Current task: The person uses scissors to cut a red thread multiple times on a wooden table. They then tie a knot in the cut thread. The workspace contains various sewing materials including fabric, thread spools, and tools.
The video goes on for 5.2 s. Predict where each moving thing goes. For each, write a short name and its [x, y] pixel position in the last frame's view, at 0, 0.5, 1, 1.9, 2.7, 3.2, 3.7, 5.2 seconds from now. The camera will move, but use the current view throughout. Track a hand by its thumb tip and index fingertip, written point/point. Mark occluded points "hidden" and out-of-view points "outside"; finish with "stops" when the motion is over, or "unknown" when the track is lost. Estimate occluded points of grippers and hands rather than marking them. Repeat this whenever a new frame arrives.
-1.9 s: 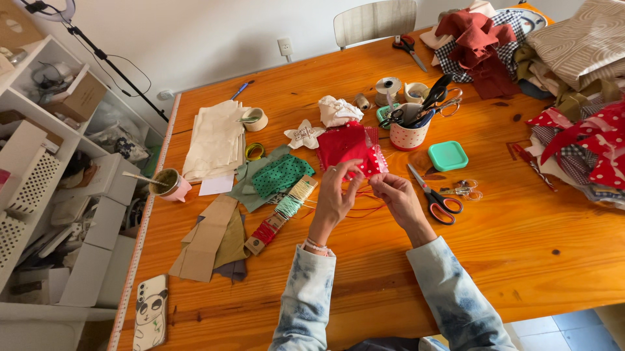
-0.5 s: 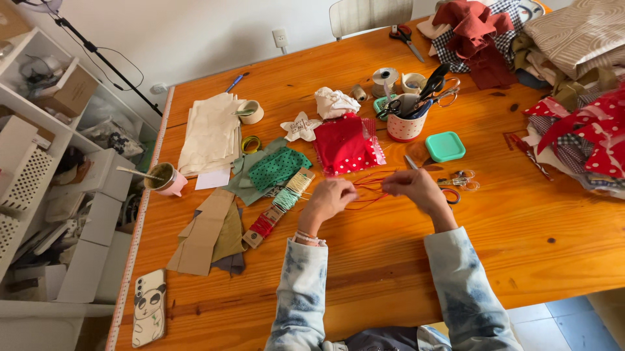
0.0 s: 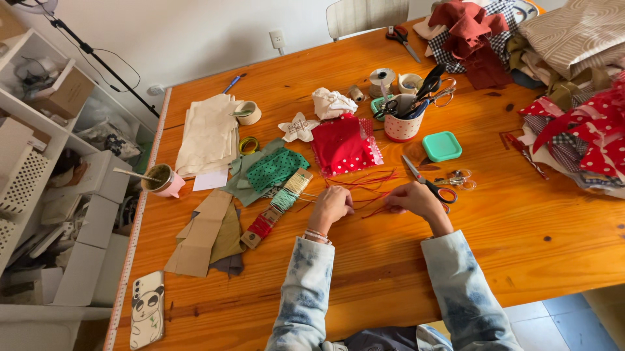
red thread piece: [367, 200] [371, 190] [375, 181] [374, 179] [369, 180] [369, 179] [374, 178] [362, 190]
left hand: [352, 212]/[351, 208] [359, 196]/[360, 195] [376, 188]/[377, 185] [363, 177]/[367, 178] [369, 183]/[369, 177] [365, 175]/[368, 172] [370, 180]/[372, 178] [364, 202]/[364, 198]
right hand: [385, 202]/[386, 203] [382, 192]/[378, 182] [380, 176]/[380, 167] [384, 178]/[384, 170] [373, 185]/[370, 179] [376, 180]/[375, 178] [378, 178]/[377, 175] [367, 190]/[363, 193]

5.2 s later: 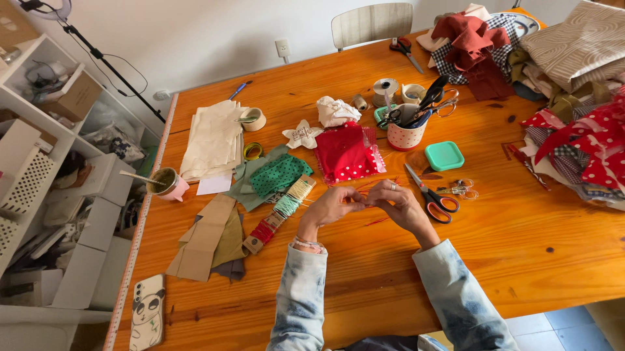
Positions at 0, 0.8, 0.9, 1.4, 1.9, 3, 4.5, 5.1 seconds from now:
red thread piece: [364, 199] [366, 198] [367, 198] [367, 192] [370, 189] [375, 185] stops
left hand: [366, 211]/[366, 207] [365, 204]/[366, 199] [366, 204]/[367, 199] [372, 198]/[368, 189] [374, 194]/[370, 185] [374, 189]/[373, 184] [378, 188]/[376, 184] [373, 185]/[375, 182]
right hand: [369, 199]/[365, 202] [374, 195]/[366, 201] [373, 195]/[366, 200] [369, 191]/[370, 190] [374, 189]/[375, 187] [380, 182]/[377, 182] stops

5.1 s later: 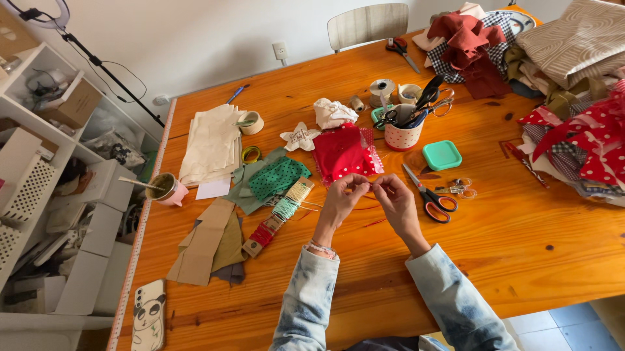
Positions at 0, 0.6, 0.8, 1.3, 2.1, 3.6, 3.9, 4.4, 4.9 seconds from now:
red thread piece: [371, 184] [373, 183] [372, 183] [378, 180] [381, 180] [375, 180] [374, 178] [376, 182] [378, 197]
left hand: [371, 185]/[372, 183] [371, 189]/[371, 183] [370, 187]/[369, 182] [377, 187]/[373, 170] [378, 184]/[379, 180] [372, 177]/[373, 176] [365, 178]/[366, 178] [371, 181]/[369, 180] [368, 200]/[364, 199]
right hand: [375, 185]/[374, 184] [376, 185]/[377, 184] [375, 185]/[375, 183] [384, 180]/[382, 180] [385, 178]/[383, 179] [381, 182]/[379, 184] [384, 180]/[383, 183] [382, 181]/[382, 184] [384, 194]/[385, 194]

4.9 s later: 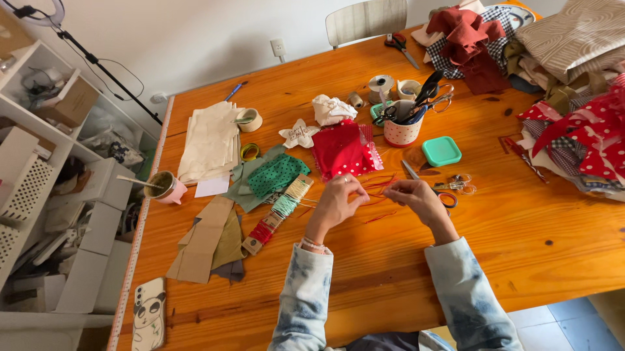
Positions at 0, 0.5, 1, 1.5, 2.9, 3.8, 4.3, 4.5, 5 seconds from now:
red thread piece: [377, 196] [385, 216] stops
left hand: [367, 198]/[363, 198] [360, 207]/[356, 203] [367, 200]/[366, 196] [365, 183]/[367, 198] [374, 185]/[375, 186] [379, 181]/[376, 168] [369, 174]/[367, 169] [374, 177]/[372, 171] [370, 174]/[359, 166]
right hand: [383, 193]/[384, 192] [386, 208]/[390, 202] [374, 208]/[375, 204] [381, 182]/[378, 182] [402, 173]/[400, 168] [379, 186]/[380, 183] [385, 183]/[382, 190] [383, 183]/[379, 189] [382, 191]/[379, 195]

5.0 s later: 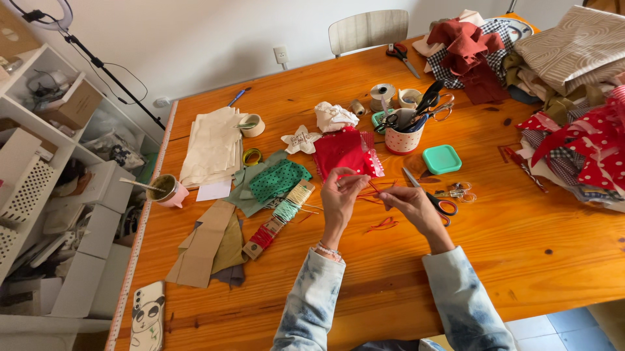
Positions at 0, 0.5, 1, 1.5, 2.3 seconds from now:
left hand: [369, 179]/[359, 172] [372, 181]/[363, 177] [371, 188]/[377, 183] [374, 192]/[373, 190] [371, 199]/[370, 194]
right hand: [381, 196]/[378, 201] [375, 188]/[372, 183] [379, 188]/[377, 188] [382, 187]/[383, 187] [372, 191]/[370, 192]

